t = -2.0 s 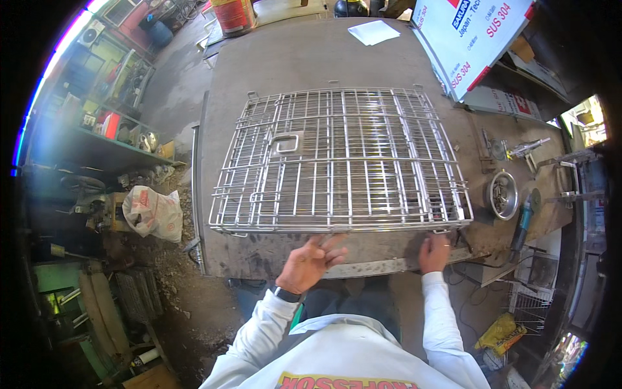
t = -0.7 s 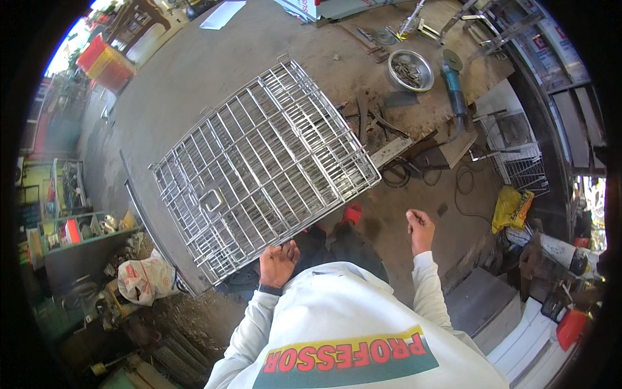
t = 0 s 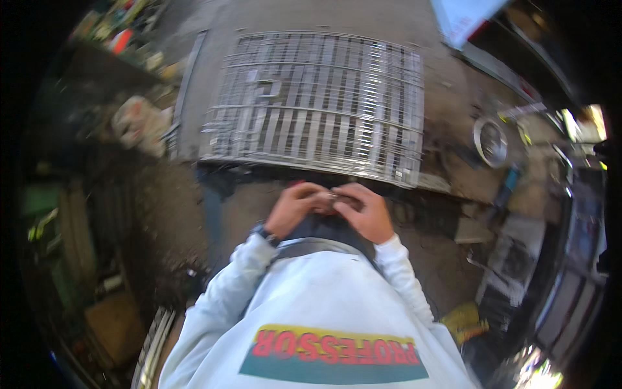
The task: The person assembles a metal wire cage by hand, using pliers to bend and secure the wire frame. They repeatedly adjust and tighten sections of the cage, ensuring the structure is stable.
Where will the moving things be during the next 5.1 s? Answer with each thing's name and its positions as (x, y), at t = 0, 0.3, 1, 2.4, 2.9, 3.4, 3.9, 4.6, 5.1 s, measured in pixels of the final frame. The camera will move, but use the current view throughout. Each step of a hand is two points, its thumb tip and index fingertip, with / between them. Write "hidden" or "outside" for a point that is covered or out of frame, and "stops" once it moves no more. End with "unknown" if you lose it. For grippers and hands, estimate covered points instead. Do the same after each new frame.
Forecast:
rusty locking pliers: (437, 156) (433, 119) (446, 162) (333, 227) (340, 219) (341, 230) (334, 227) (334, 227) (331, 222)
small metal clip: (331, 197) (282, 161) (197, 160) (206, 160) stops
left hand: (324, 195)/(327, 195) (274, 157)/(277, 156) (192, 159)/(195, 155) (199, 162)/(204, 163) (197, 154)/(204, 155) (198, 151)/(203, 153) (205, 150)/(207, 151) (197, 151)/(202, 156) (203, 155)/(197, 147)
right hand: (343, 201)/(342, 190) (421, 118)/(439, 121) (449, 146)/(445, 149) (338, 221)/(335, 224) (343, 214)/(341, 217) (341, 226)/(336, 224) (334, 222)/(331, 222) (333, 223)/(330, 223) (331, 219)/(327, 219)

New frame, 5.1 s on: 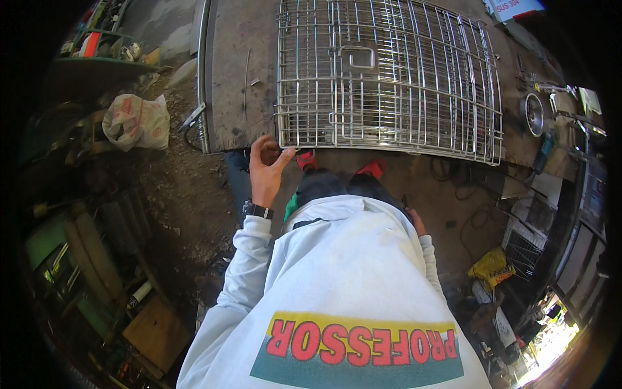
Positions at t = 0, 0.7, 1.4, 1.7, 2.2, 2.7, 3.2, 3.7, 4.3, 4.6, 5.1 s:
folding metal wire cage: (389, 78) (382, 80) (376, 82) (374, 83) (371, 83) (367, 86) (370, 84) (364, 86) (364, 89) stops
rusty locking pliers: (408, 212) (424, 210) (401, 226) (365, 222) (332, 207) (315, 202) (317, 200) (313, 203) stops
left hand: (289, 151)/(273, 140) (297, 157)/(291, 147) (300, 159)/(295, 142) (299, 162)/(297, 138) (297, 160)/(294, 134) (294, 156)/(295, 143) (297, 153)/(301, 153) (296, 159)/(298, 157) stops
right hand: (408, 209)/(402, 209) (442, 227)/(409, 210) (387, 258)/(381, 222) (357, 254)/(355, 226) (324, 227)/(326, 210) (304, 222)/(310, 212) (305, 220)/(311, 211) (300, 220)/(308, 212) (299, 221)/(307, 211) (295, 225)/(307, 212) (295, 226)/(303, 215)

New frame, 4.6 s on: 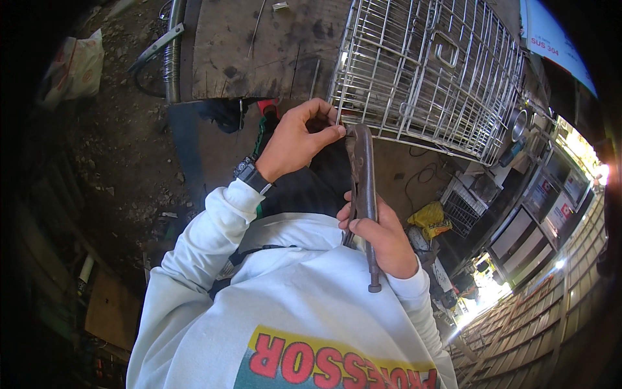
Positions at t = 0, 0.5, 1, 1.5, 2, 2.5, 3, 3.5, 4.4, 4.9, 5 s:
rusty locking pliers: (363, 194) (360, 197) (359, 195) (349, 195) (357, 194) (356, 188) (337, 165) (334, 170) (331, 173) (324, 168) (324, 165)
left hand: (343, 131)/(335, 122) (342, 135)/(336, 119) (371, 279)/(349, 221) (363, 271)/(340, 222) (377, 200)/(365, 186) (372, 203)/(364, 179) (351, 183)/(344, 156) (340, 188)/(333, 154) (341, 186)/(329, 177) (334, 174)/(328, 155) (335, 171)/(328, 153)
right hand: (352, 224)/(347, 198) (347, 222)/(343, 202) (345, 221)/(340, 203) (338, 226)/(335, 202) (342, 235)/(343, 191) (338, 245)/(333, 200) (322, 213)/(320, 180) (306, 203)/(313, 177) (306, 210)/(313, 184) (297, 194)/(311, 156) (298, 194)/(311, 156)

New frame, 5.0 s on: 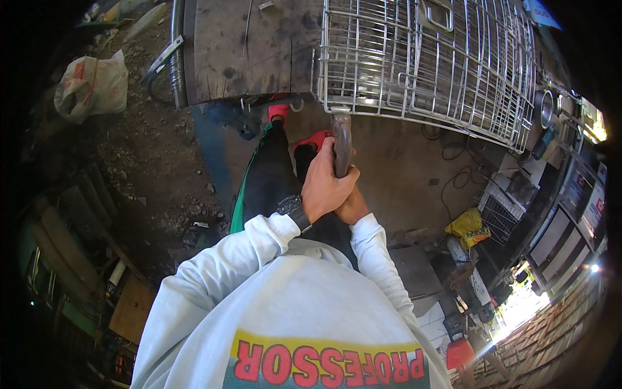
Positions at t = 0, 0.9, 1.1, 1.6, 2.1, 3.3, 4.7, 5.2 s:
left hand: (352, 168)/(343, 149) (352, 171)/(338, 157) (353, 170)/(338, 155) (353, 171)/(337, 155) (356, 174)/(340, 160) (348, 178)/(332, 161) (352, 172)/(336, 168) (354, 181)/(339, 167)
right hand: (315, 196)/(329, 156) (316, 210)/(324, 179) (316, 211)/(322, 177) (317, 214)/(322, 179) (316, 224)/(325, 190) (311, 214)/(321, 179) (317, 209)/(325, 188) (313, 212)/(327, 175)

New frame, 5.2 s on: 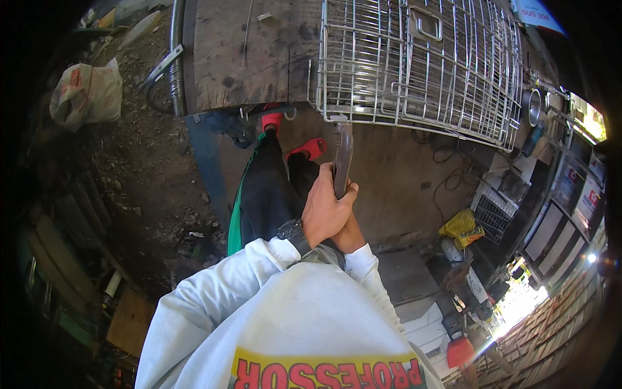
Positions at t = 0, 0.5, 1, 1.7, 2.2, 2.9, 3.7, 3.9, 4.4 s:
folding metal wire cage: (423, 60) (423, 60) (423, 60) (423, 60) (423, 60) (423, 60) (430, 59) (442, 59) (448, 57)
rusty locking pliers: (341, 178) (339, 182) (335, 188) (344, 189) (346, 190) (339, 187) (378, 234) (371, 249) (364, 258)
left hand: (353, 185)/(338, 172) (354, 185)/(335, 184) (347, 194)/(337, 192) (356, 193)/(338, 184) (367, 197)/(351, 197) (355, 201)/(346, 194) (334, 128)/(337, 116) (337, 122)/(338, 111) (322, 102)/(321, 93)
right hand: (314, 216)/(326, 180) (316, 242)/(327, 202) (310, 245)/(320, 213) (311, 244)/(326, 206) (319, 255)/(335, 214) (316, 248)/(329, 212) (363, 255)/(361, 234) (368, 259)/(365, 241) (361, 260)/(359, 258)

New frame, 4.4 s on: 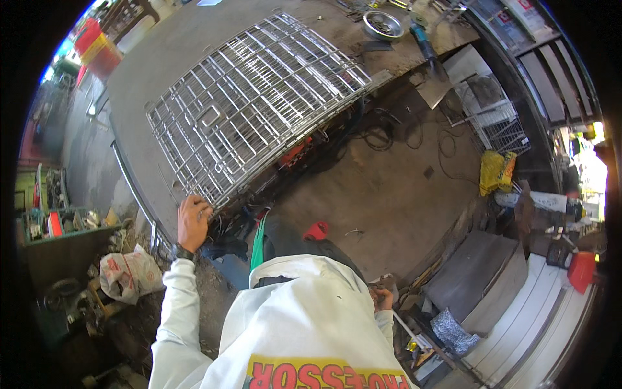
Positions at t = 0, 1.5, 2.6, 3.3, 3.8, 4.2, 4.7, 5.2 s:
folding metal wire cage: (255, 109) (251, 98) (253, 95) (251, 99) (252, 104) (249, 100) (229, 101) (234, 105)
rusty locking pliers: (382, 286) (370, 40) (380, 81) hidden hidden hidden hidden hidden
left hand: (209, 211)/(207, 208) (297, 150)/(294, 144) (214, 133)/(209, 129) (197, 120)/(196, 113) (168, 156)/(172, 159) (150, 165)/(160, 160) (116, 205)/(132, 194) (106, 231)/(121, 209)
right hand: (379, 290)/(377, 289) (383, 50)/(381, 49) (381, 73)/(383, 70) (379, 159)/(385, 158) (373, 55)/(371, 58) (356, 32)/(351, 42) (397, 32)/(384, 36) (418, 85)/(406, 85)

